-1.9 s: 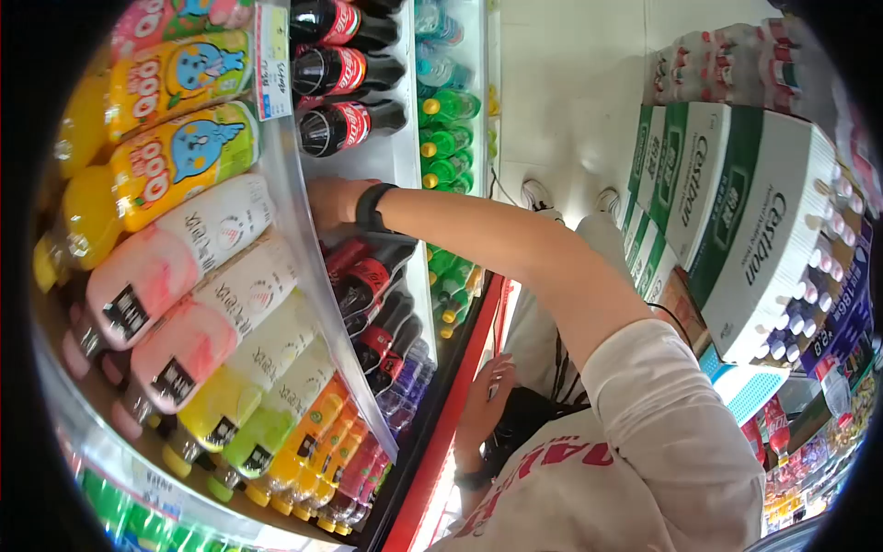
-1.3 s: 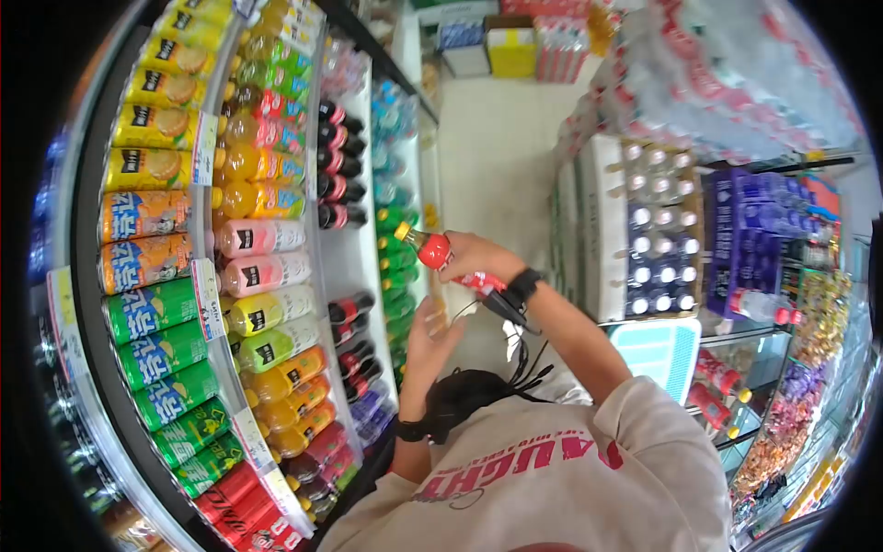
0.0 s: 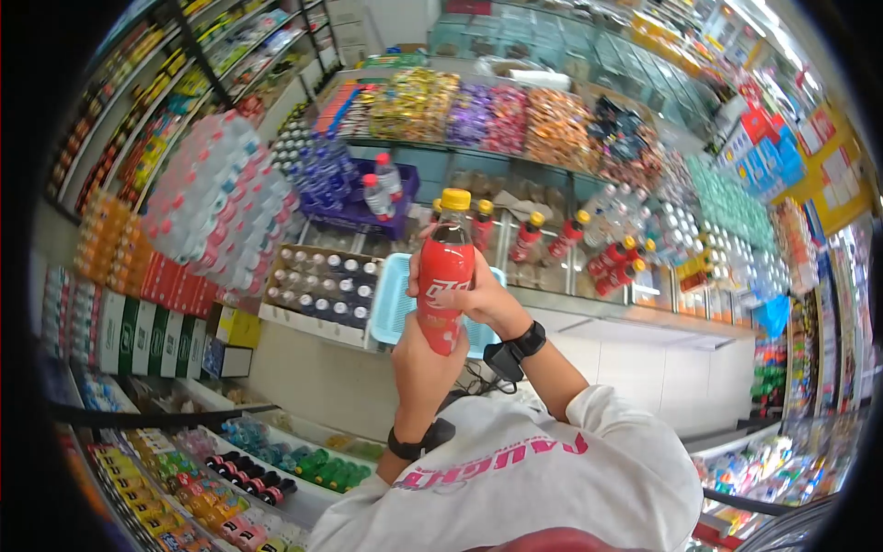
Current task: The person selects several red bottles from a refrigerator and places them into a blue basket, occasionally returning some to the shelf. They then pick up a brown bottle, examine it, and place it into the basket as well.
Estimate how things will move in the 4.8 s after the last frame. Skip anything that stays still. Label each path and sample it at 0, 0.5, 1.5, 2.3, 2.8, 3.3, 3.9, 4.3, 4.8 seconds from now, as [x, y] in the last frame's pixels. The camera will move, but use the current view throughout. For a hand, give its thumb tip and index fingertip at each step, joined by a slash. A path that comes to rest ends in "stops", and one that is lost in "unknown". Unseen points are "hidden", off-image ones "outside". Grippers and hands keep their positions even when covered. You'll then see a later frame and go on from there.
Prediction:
red cola bottle with yellow cap: [444, 276] [575, 279] [561, 327] [622, 309] [656, 278] stops
left hand: [463, 329]/[432, 317] [606, 326]/[585, 311] [550, 375]/[538, 350] [556, 330]/[545, 305] [583, 312]/[559, 292] [586, 319]/[562, 307] [552, 360]/[530, 345] [480, 432]/[465, 418] [389, 492]/[383, 487]
right hand: [439, 301]/[422, 234] [632, 294]/[610, 240] [596, 283]/[579, 285] [646, 300]/[643, 299] [669, 266]/[671, 263] [669, 260]/[671, 259] [683, 261]/[708, 262] [610, 269]/[597, 267] [359, 488]/[352, 493]

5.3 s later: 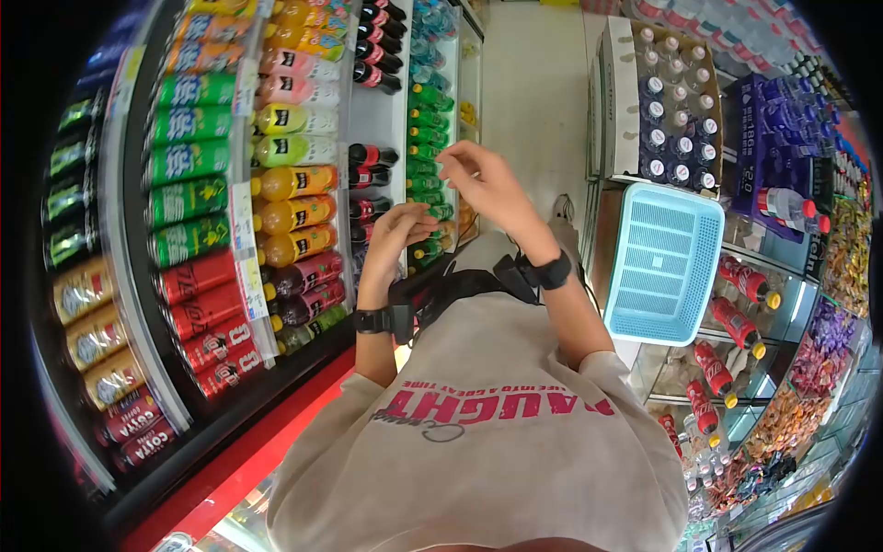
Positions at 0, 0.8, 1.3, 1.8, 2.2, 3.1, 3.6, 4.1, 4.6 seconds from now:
dark cola bottle with black cap: [373, 155] [373, 155] [364, 152] [428, 120] [473, 57] [663, 158] [668, 404] [626, 478] [613, 486]
left hand: [413, 212]/[426, 207] [430, 232]/[437, 233] [410, 238]/[418, 238] [417, 215]/[423, 211] [452, 181]/[446, 145] [533, 221]/[570, 146] [525, 382]/[602, 346] [495, 465]/[573, 466] [505, 460]/[575, 457]
right hand: [445, 164]/[442, 163] [384, 153]/[374, 126] [367, 160]/[358, 136] [413, 126]/[427, 109] [433, 58]/[438, 41] [676, 84]/[770, 74] outside/[759, 493] outside/[696, 536] outside

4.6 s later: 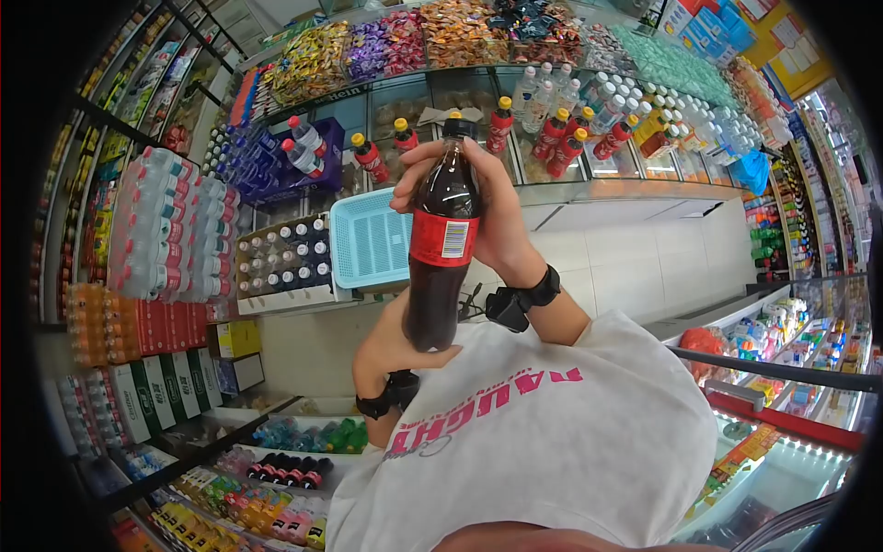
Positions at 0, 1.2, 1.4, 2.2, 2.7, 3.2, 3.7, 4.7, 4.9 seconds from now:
dark cola bottle with black cap: [443, 240] [360, 290] [346, 284] [416, 296] [474, 227] [490, 224] [540, 239] [570, 224] [587, 218]
left hand: [458, 355]/[446, 287] [394, 342]/[374, 319] [389, 353]/[376, 315] [414, 298]/[391, 268] [491, 210]/[466, 172] [526, 238]/[512, 204] [544, 269]/[532, 224] [460, 268]/[456, 253] [460, 270]/[457, 256]
right hand: [473, 137]/[407, 158] [314, 328]/[310, 253] [321, 342]/[317, 303] [443, 340]/[433, 302] [511, 279]/[497, 242] [525, 250]/[520, 208] [544, 230]/[558, 226] [572, 217]/[582, 206] [590, 209]/[601, 200]

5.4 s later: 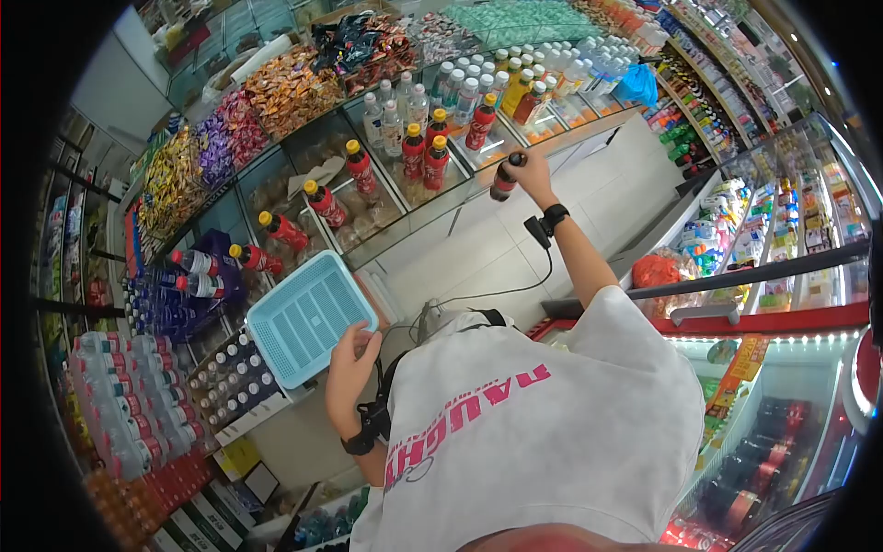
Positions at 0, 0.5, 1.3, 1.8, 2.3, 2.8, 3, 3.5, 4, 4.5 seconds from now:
dark cola bottle with black cap: [506, 177] [511, 135] [505, 125] stops
dark cola bottle with black cap: hidden hidden [430, 528] [430, 528] [430, 528] [430, 528] [427, 526] [381, 515] [302, 450] [285, 352]
left hand: [378, 336]/[369, 325] [390, 314]/[379, 308] [312, 350]/[316, 344] [346, 493]/[347, 485] [367, 492]/[366, 483] [407, 515]/[399, 505] [426, 512]/[418, 504] [398, 509]/[402, 505] [318, 461]/[314, 467] [315, 396]/[325, 366]
right hand: [505, 166]/[513, 156] [512, 113]/[521, 112] [507, 107]/[511, 102] [456, 233]/[458, 237] [340, 507]/[339, 506] [421, 536]/[413, 550] [433, 536]/[424, 550] [374, 528]/[359, 530] [272, 482]/[261, 471] [233, 354]/[213, 362]

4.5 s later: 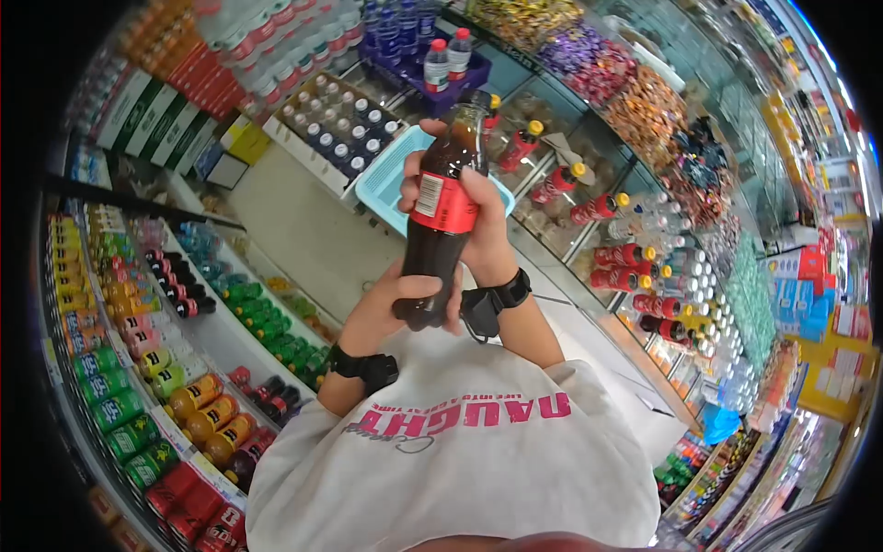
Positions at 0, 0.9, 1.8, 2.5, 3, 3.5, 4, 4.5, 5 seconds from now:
dark cola bottle with black cap: [443, 210] [490, 226] [518, 255] [524, 271] [518, 285] [566, 264] [579, 280] [514, 270] [483, 287]
left hand: [433, 280]/[459, 273] [479, 316]/[481, 297] [494, 345]/[503, 316] [492, 347]/[508, 333] [470, 361]/[494, 348] [529, 324]/[520, 290] [546, 287]/[534, 248] [536, 242]/[526, 224] [485, 286]/[519, 238]
right hand: [471, 171]/[425, 128] [479, 232]/[506, 147] [520, 263]/[549, 166] [527, 274]/[554, 183] [510, 303]/[557, 208] [623, 226]/[594, 205] [559, 307]/[570, 275] [490, 324]/[508, 293] [454, 357]/[448, 332]

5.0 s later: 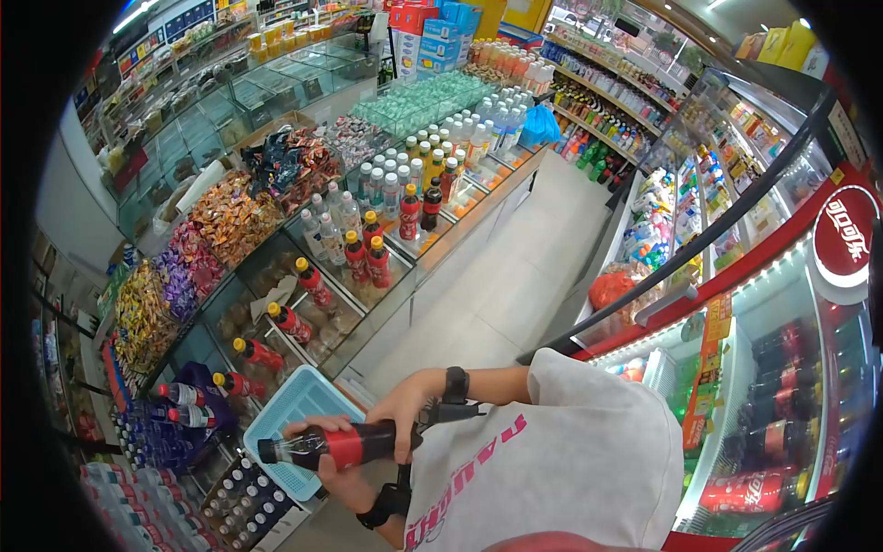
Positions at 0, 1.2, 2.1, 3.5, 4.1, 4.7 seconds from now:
dark cola bottle with black cap: [339, 446] [434, 242] [448, 193] [444, 211] stops
left hand: [330, 455]/[300, 418] [388, 310]/[372, 303] [370, 298]/[360, 304] outside outside outside
right hand: [406, 463]/[391, 461] [434, 232]/[436, 225] [444, 181]/[449, 179] [332, 363]/[329, 360] [341, 407]/[342, 402] [340, 411]/[339, 411]

